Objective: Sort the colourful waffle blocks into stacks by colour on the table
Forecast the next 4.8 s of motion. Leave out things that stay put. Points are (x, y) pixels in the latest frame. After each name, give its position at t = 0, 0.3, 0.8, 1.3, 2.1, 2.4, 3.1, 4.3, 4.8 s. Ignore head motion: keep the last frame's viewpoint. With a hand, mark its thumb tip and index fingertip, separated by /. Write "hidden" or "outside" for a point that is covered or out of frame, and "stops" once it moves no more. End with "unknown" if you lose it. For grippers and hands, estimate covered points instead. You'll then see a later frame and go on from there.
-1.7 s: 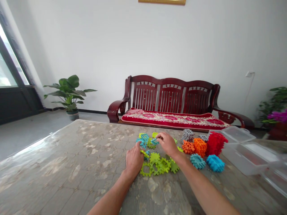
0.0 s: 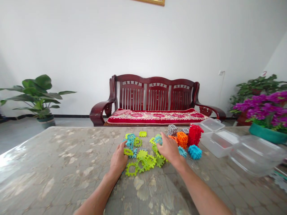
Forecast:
light blue square frame waffle block: (158, 140) (179, 149) (178, 149) (179, 150) (181, 150) stops
light blue square frame waffle block: (131, 137) (131, 137) (131, 137) (131, 137) (131, 137) (131, 138) (139, 138) (161, 158) (161, 160)
lime green square frame waffle block: (128, 152) (129, 152) (128, 152) (128, 151) (133, 155) stops
left hand: (124, 154)/(127, 142) (125, 154)/(128, 142) (124, 155)/(128, 143) (123, 152)/(128, 144) (122, 152)/(124, 144) (124, 153)/(126, 145) (124, 153)/(128, 147) stops
right hand: (160, 143)/(161, 134) (181, 148)/(183, 138) (178, 150)/(177, 144) (171, 153)/(168, 148) (141, 143)/(137, 139) (135, 137)/(131, 136) (140, 137)/(139, 137) (161, 163)/(160, 154) (161, 165)/(159, 155)

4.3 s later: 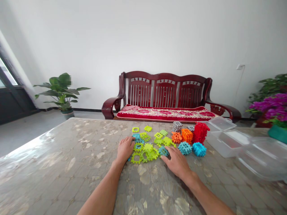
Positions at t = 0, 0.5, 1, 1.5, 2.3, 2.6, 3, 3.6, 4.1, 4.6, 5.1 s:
light blue square frame waffle block: (164, 152) (164, 153) (164, 152) (163, 153) (163, 154) (163, 154) (175, 143) (193, 142) (185, 145) stops
right hand: (163, 156)/(163, 148) (164, 158)/(162, 148) (164, 157)/(163, 147) (164, 158)/(161, 147) (165, 159)/(161, 148) (165, 160)/(162, 148) (177, 148)/(173, 138) (198, 149)/(189, 138) (188, 146)/(179, 141) (165, 154)/(157, 148) (164, 155)/(157, 151)

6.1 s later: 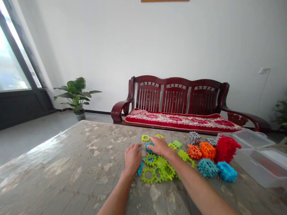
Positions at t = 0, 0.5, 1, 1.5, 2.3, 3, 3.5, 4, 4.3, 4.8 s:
light blue solid square waffle block: (149, 146) (149, 146) (164, 157) (165, 155) (211, 158) (212, 164) stops
lime green square frame waffle block: (151, 159) (151, 159) (151, 159) (151, 159) (151, 159) (151, 159) (149, 157) (159, 150) stops
light blue triangular waffle block: hidden hidden (150, 159) (150, 159) (150, 159) (150, 159) (150, 159) (150, 159) (146, 159) (165, 152)
small light blue waffle block: (151, 152) (150, 151) (171, 155) stops
right hand: (150, 147)/(148, 140) (151, 147)/(146, 144) (173, 160)/(166, 152) (167, 160)/(164, 150) (217, 164)/(211, 149) (183, 162)/(177, 157) (152, 163)/(149, 153) (157, 154)/(153, 149) (149, 159)/(145, 158) (168, 153)/(163, 151)

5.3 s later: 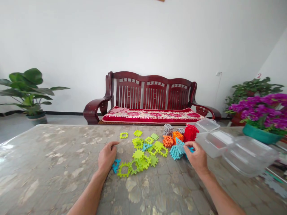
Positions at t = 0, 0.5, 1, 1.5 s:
right hand: (185, 146)/(185, 146) (178, 148)/(177, 149) (149, 148)/(146, 142) (151, 145)/(146, 143)

